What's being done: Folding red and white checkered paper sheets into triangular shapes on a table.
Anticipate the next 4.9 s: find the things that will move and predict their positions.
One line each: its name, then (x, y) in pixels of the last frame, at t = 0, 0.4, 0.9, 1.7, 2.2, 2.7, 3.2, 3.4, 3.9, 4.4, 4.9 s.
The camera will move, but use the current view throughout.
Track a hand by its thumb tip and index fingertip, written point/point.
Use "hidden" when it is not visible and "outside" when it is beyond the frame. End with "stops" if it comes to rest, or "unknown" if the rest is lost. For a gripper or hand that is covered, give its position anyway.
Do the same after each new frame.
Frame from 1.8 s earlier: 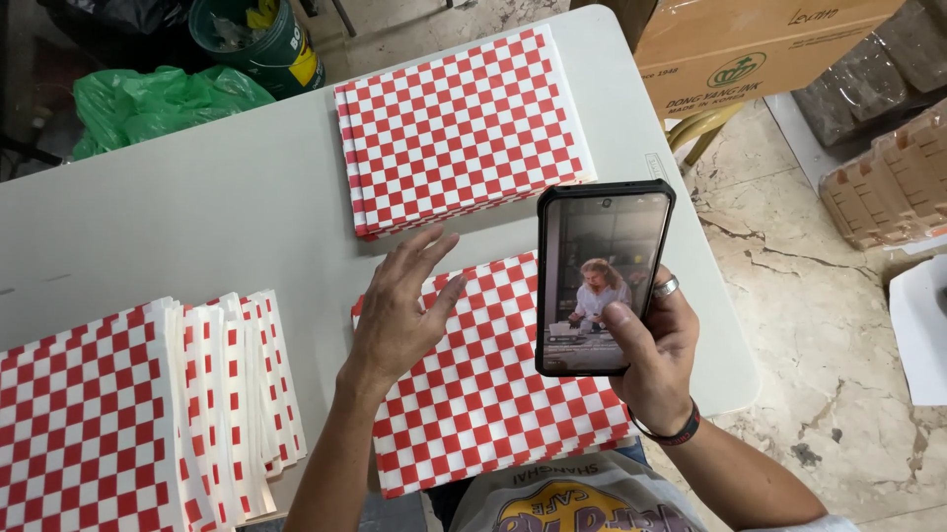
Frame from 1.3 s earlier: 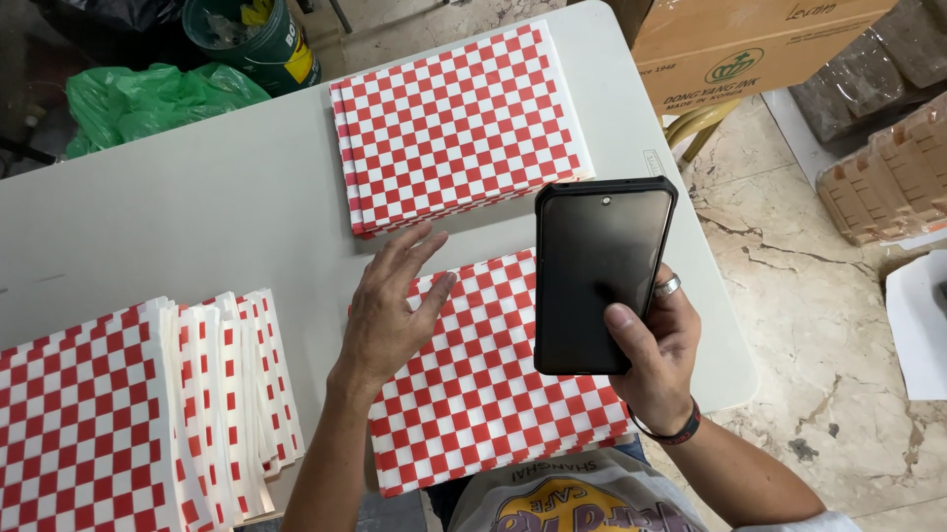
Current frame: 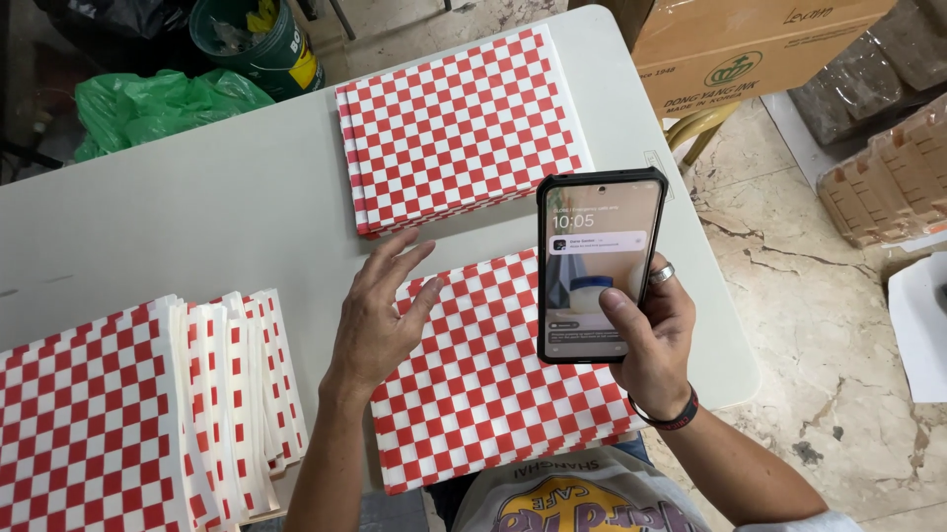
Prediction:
black smartphone: (598, 266) (601, 270) (599, 271) (581, 268) (523, 269) (514, 249) (474, 238) (475, 248) (483, 267) stops
left hand: (439, 282)/(434, 244) (438, 283)/(433, 245) (436, 284)/(432, 246) (457, 298)/(445, 248) (465, 322)/(472, 273) (459, 307)/(461, 254) (436, 273)/(437, 229) (444, 288)/(437, 235) (471, 341)/(429, 250) stops
right hand: (614, 293)/(614, 256) (616, 299)/(617, 259) (610, 297)/(615, 256) (595, 290)/(595, 254) (580, 241)/(517, 248) (561, 217)/(494, 239) (521, 204)/(485, 198) (515, 227)/(486, 203) (523, 311)/(505, 238) (531, 323)/(514, 244) (513, 313)/(516, 232)

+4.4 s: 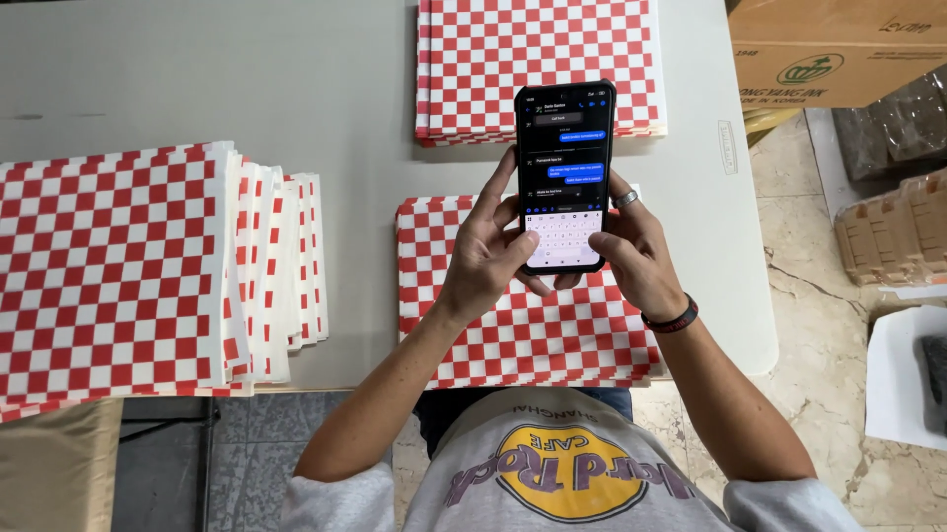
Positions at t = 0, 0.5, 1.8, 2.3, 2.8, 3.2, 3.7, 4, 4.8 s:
right hand: (593, 243)/(593, 164) (574, 233)/(596, 153) (567, 260)/(584, 162) (574, 232)/(589, 161) (580, 243)/(585, 161) (592, 238)/(590, 164) (578, 246)/(586, 167) (575, 258)/(586, 167) (565, 269)/(589, 166)

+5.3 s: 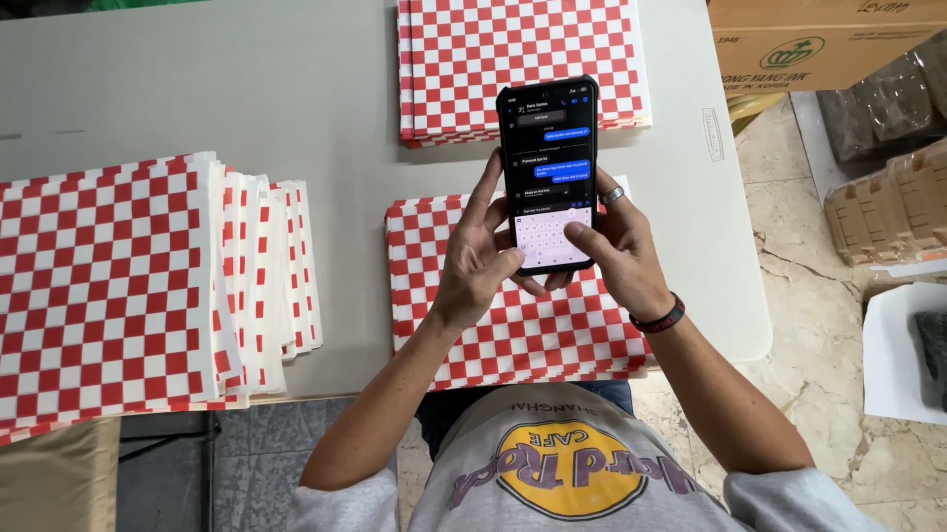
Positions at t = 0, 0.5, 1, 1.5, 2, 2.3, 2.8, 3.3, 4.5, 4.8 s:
left hand: (520, 257)/(495, 154) (522, 238)/(492, 156) (526, 251)/(498, 156) (522, 251)/(496, 160) (530, 254)/(499, 159) (527, 248)/(493, 158) (521, 257)/(492, 159) stops
right hand: (566, 230)/(574, 155) (559, 255)/(570, 158) (569, 237)/(579, 160) (557, 257)/(574, 165) (560, 252)/(575, 162) (561, 229)/(569, 159) (591, 224)/(581, 166) (567, 258)/(567, 169) (573, 238)/(568, 164) (562, 256)/(568, 166)

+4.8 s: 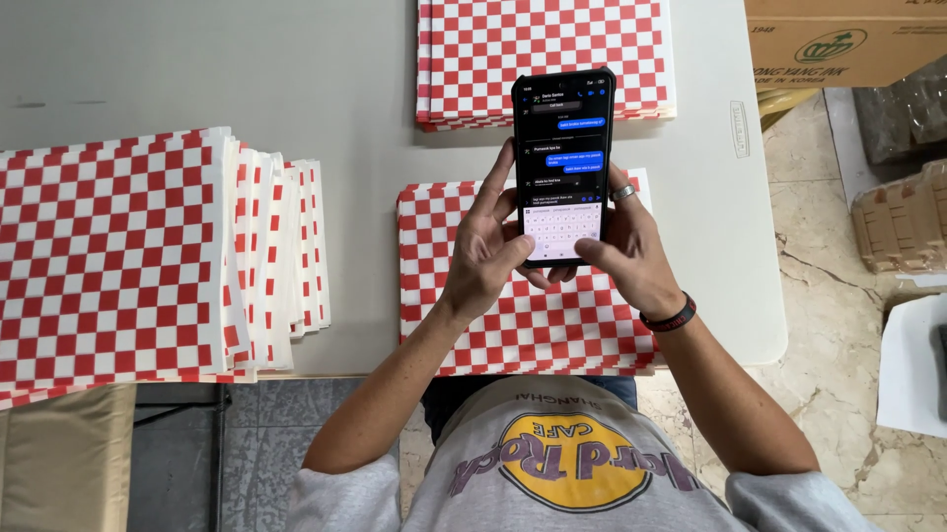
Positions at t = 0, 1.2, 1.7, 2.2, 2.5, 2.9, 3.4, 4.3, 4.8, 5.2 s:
black smartphone: (564, 168) (561, 173) (560, 170) (560, 169) (559, 166) (530, 154) (377, 49) (364, 70) stops
left hand: (531, 242)/(507, 145) (525, 255)/(500, 150) (523, 252)/(499, 148) (522, 251)/(498, 147) (523, 249)/(498, 143) (579, 223)/(494, 111) (424, 96)/(353, 56) (403, 95)/(340, 88) (489, 153)/(468, 107) (584, 187)/(571, 153)
right hand: (575, 247)/(586, 153) (613, 200)/(593, 153) (620, 203)/(596, 149) (619, 203)/(595, 149) (620, 199)/(597, 144) (569, 194)/(553, 145) (680, 115)/(686, 63) (683, 119)/(707, 73) (660, 154)/(657, 122) (640, 216)/(632, 183)

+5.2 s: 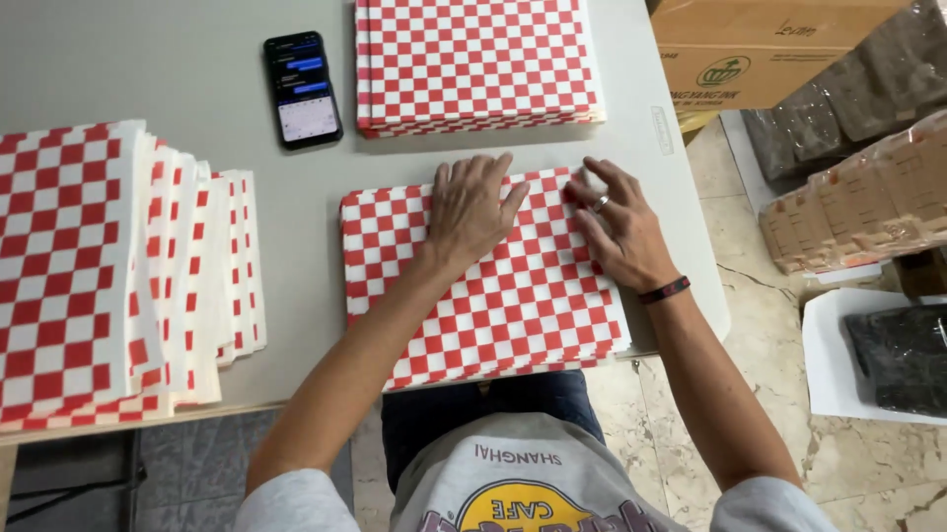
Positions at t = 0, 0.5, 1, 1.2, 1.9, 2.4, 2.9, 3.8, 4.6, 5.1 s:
red and white checkered paper sheets: (481, 276) (516, 275) (532, 267) (472, 277) (483, 257) (468, 271) (467, 264) (468, 263) stops
left hand: (525, 192)/(509, 162) (538, 217)/(539, 182) (534, 202)/(534, 188) (500, 205)/(503, 190) (498, 171)/(504, 178) (510, 193)/(493, 214) (493, 173)/(493, 196) (502, 175)/(493, 211) (494, 170)/(491, 213) (506, 182)/(494, 193)
right hand: (581, 214)/(570, 184) (610, 227)/(609, 194) (576, 208)/(562, 195) (570, 207)/(554, 198) (623, 173)/(587, 148) (568, 196)/(543, 184) (588, 190)/(559, 169) (577, 191)/(553, 180) (581, 190)/(554, 178) (593, 184)/(564, 160)

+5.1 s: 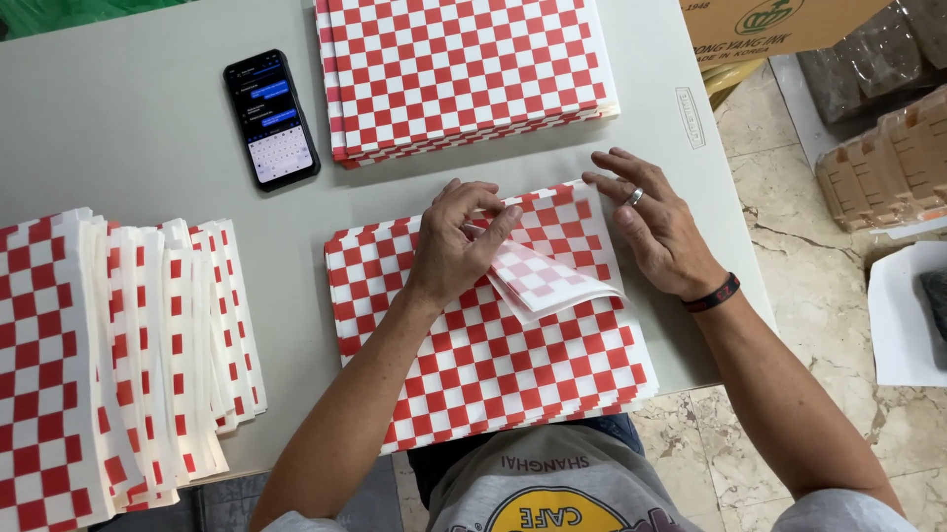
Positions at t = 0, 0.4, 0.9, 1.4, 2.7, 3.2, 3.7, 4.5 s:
left hand: (516, 210)/(504, 219) (519, 204)/(506, 241) (511, 206)/(502, 219) (519, 213)/(501, 239) (516, 223)/(508, 226) (522, 237)/(517, 226) (521, 234)/(520, 227) (502, 214)/(490, 239)
right hand: (621, 208)/(585, 175) (603, 218)/(570, 200) (624, 210)/(585, 181) (620, 211)/(580, 179) (611, 242)/(582, 195) (621, 196)/(581, 173) (629, 202)/(588, 178) (606, 224)/(574, 198)

